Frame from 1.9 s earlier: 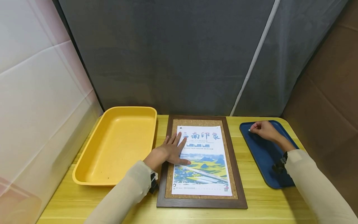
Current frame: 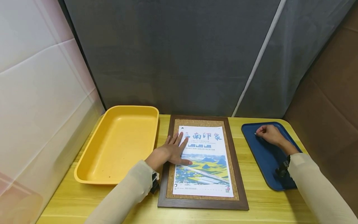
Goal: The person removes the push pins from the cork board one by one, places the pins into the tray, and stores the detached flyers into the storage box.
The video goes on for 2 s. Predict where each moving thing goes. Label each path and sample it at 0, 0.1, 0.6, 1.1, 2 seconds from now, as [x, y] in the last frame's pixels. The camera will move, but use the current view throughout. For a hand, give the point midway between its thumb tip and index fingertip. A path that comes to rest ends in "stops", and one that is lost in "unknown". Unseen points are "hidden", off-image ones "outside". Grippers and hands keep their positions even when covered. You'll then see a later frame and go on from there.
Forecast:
right hand: [248, 134] [248, 133] [246, 128] [240, 125] [219, 124]

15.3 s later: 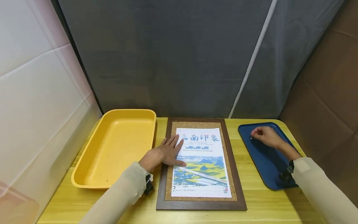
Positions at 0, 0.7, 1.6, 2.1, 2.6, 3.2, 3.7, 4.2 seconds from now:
right hand: [243, 135] [237, 138] [227, 148] [223, 158] [220, 170] [218, 181] [217, 186] [217, 187]

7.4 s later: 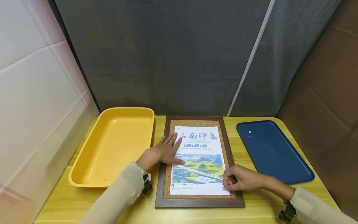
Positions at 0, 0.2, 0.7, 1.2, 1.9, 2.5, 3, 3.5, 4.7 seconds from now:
pink push pin: [225, 187] [225, 186] [226, 183] [227, 177] [231, 165] [235, 159] [238, 156] [242, 153] [250, 148]
right hand: [217, 187] [218, 187] [219, 183] [220, 177] [224, 165] [228, 159] [231, 155] [234, 152] [242, 148]

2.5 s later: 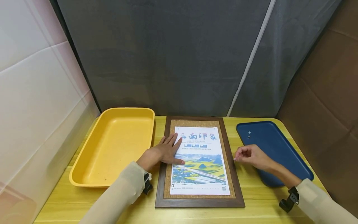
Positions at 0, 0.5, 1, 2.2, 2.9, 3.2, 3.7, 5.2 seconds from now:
pink push pin: [235, 159] [238, 156] [242, 153] [250, 148] [254, 144] [254, 142] stops
right hand: [228, 159] [231, 156] [234, 153] [242, 148] [247, 144] [247, 142] [247, 139] [248, 139]

